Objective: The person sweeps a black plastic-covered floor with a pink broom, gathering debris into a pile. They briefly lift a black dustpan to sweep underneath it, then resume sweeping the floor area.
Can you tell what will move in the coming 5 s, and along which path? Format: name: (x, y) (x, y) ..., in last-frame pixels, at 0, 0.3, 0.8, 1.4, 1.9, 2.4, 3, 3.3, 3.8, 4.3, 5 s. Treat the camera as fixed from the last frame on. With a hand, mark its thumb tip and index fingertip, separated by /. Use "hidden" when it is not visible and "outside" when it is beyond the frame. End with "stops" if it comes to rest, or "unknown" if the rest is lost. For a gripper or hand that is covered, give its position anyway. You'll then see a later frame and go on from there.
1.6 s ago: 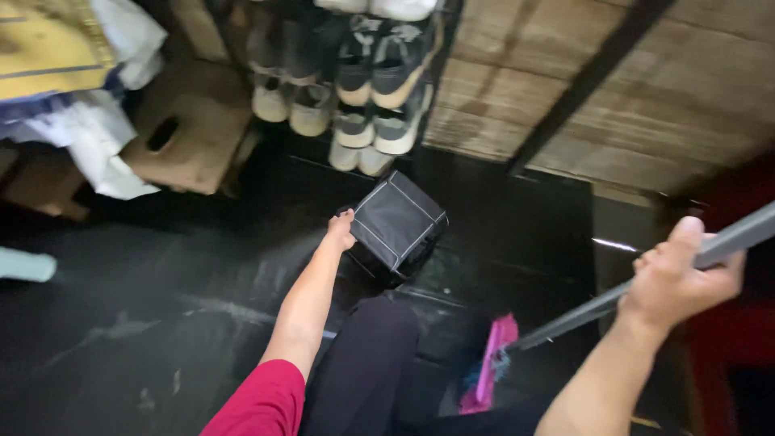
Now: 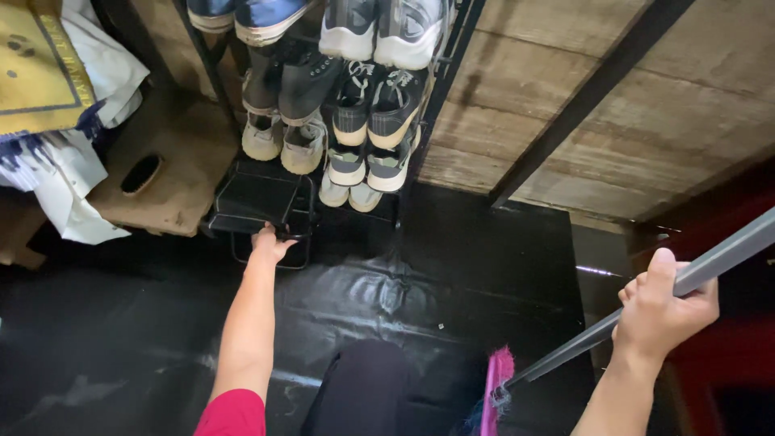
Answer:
pink broom with grey handle: (605, 329) (605, 332) (605, 341) (606, 339) (597, 326) (553, 251) (465, 215) (454, 201) (422, 183) (439, 182) (443, 143)
small black folding stool: (263, 208) (260, 206) (274, 201) (258, 208) (290, 253) (341, 256) (303, 272) (292, 262) (266, 283) (254, 270) (266, 275)
left hand: (272, 222)/(269, 220) (269, 223)/(260, 226) (266, 214)/(261, 217) (262, 225)/(257, 231) (252, 259)/(263, 276) (293, 256)/(305, 271) (242, 278)/(259, 299) (215, 273)/(237, 296) (189, 295)/(214, 310) (181, 286)/(202, 309) (197, 294)/(181, 281)
right hand: (665, 251)/(667, 284) (681, 254)/(678, 282) (695, 265)/(695, 294) (701, 264)/(699, 289) (628, 260)/(633, 276) (554, 232)/(549, 242) (467, 179)/(474, 177) (458, 196)/(485, 168) (417, 198)/(428, 197) (427, 193)/(445, 181) (329, 275)/(331, 260)

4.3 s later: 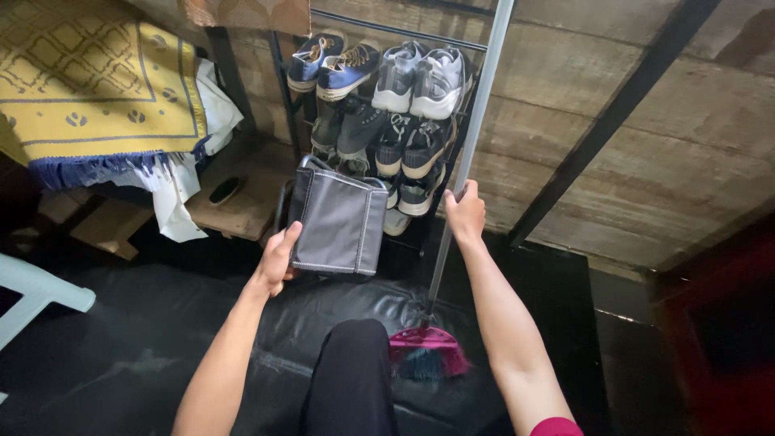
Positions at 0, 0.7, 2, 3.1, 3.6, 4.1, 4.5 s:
pink broom with grey handle: (460, 194) (461, 162) stops
small black folding stool: (337, 223) (341, 232) (373, 245) (408, 247) (319, 242) (230, 216) (232, 196)
left hand: (299, 224)/(305, 243) (302, 236)/(292, 230) (360, 237)/(355, 218) (350, 248)/(349, 247) (250, 240)/(251, 253) (168, 243)/(174, 257) (190, 226)/(189, 233)
right hand: (447, 192)/(460, 186) (379, 237)/(380, 229) (388, 240)/(396, 243) (455, 228)/(448, 205) (377, 234)/(384, 228) (276, 224)/(282, 220) (272, 189)/(278, 189)

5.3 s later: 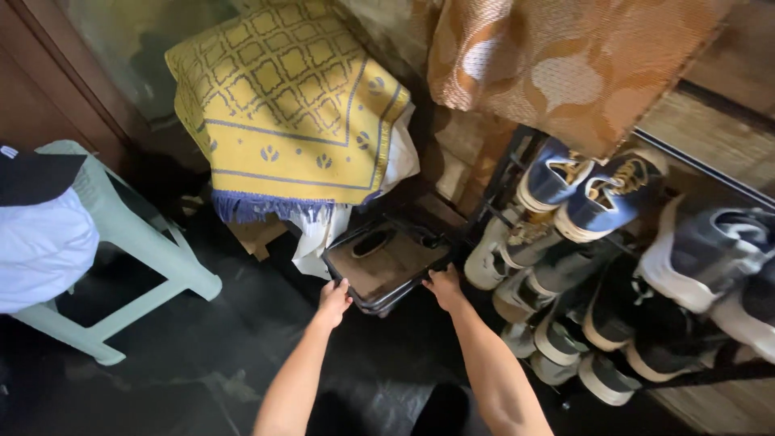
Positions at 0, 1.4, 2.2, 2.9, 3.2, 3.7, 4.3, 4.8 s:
pink broom with grey handle: (770, 422) (770, 422) (770, 422) (742, 397) outside outside hidden hidden
small black folding stool: (387, 260) (413, 235) stops
left hand: (348, 277)/(349, 280) (414, 244)/(409, 243) (733, 425)/(688, 392) outside outside unknown
right hand: (430, 269)/(450, 264) (556, 254)/(549, 229) outside outside outside unknown

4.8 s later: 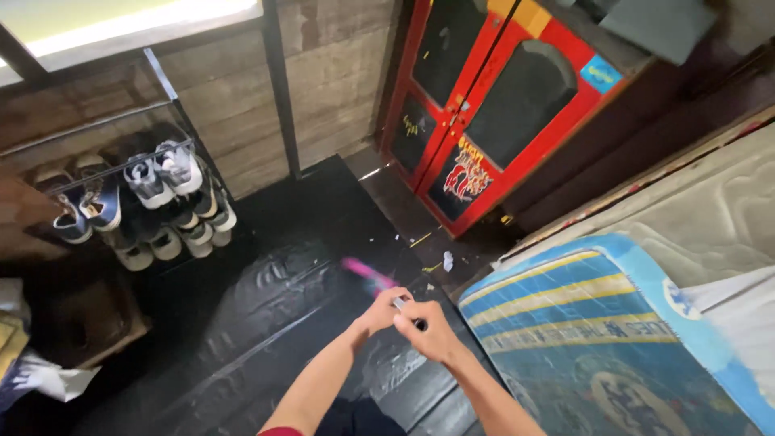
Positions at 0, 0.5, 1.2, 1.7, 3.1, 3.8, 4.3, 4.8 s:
pink broom with grey handle: (385, 294) (342, 264) (325, 217) (324, 226) (429, 201) (312, 156) (409, 134) (380, 130)
left hand: (408, 308)/(412, 305) (383, 270)/(381, 260) (356, 233)/(354, 230) (353, 243)/(350, 238) (438, 215)/(440, 218) (338, 179)/(340, 174) (420, 153)/(419, 151) (399, 143)/(405, 146)
right hand: (397, 316)/(417, 329) (407, 221)/(409, 243) (343, 190)/(350, 213) (380, 202)/(381, 219) (448, 174)/(454, 196) (377, 122)/(370, 144) (442, 99)/(430, 120) (434, 97)/(427, 118)

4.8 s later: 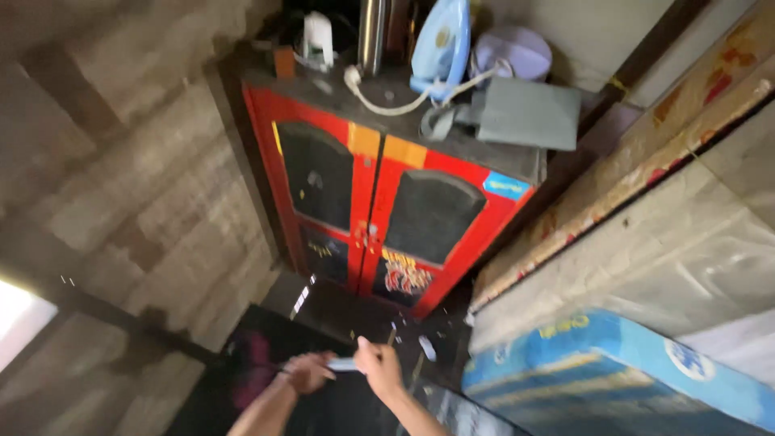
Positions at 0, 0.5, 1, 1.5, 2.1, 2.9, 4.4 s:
pink broom with grey handle: (303, 366) (344, 294) (321, 314) (449, 410) outside outside (397, 377)
left hand: (331, 354)/(339, 351) (371, 305)/(373, 290) (332, 339)/(343, 339) outside outside outside (414, 403)/(408, 401)
right hand: (363, 338)/(368, 370) (406, 253)/(405, 284) (349, 312)/(353, 338) outside outside outside (495, 420)/outside

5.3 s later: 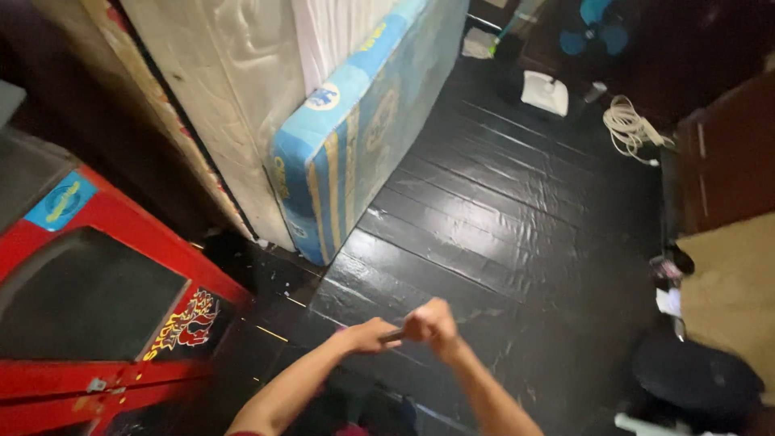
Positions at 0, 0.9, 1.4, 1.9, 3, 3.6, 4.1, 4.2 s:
pink broom with grey handle: (369, 339) (339, 290) (456, 299) (414, 297) (588, 316) (556, 317) (396, 301) (366, 297)
left hand: (398, 342)/(395, 339) (356, 299)/(366, 291) (463, 309)/(459, 309) (441, 319)/(448, 302) (510, 293)/(513, 281) (456, 312)/(452, 303) (408, 304)/(405, 296) (383, 301)/(381, 298)
right hand: (414, 309)/(427, 341) (397, 297)/(403, 324) (532, 281)/(527, 308) (556, 305)/(548, 333) (764, 292)/(736, 311) (623, 279)/(616, 303) (450, 291)/(454, 309) (433, 299)/(441, 311)

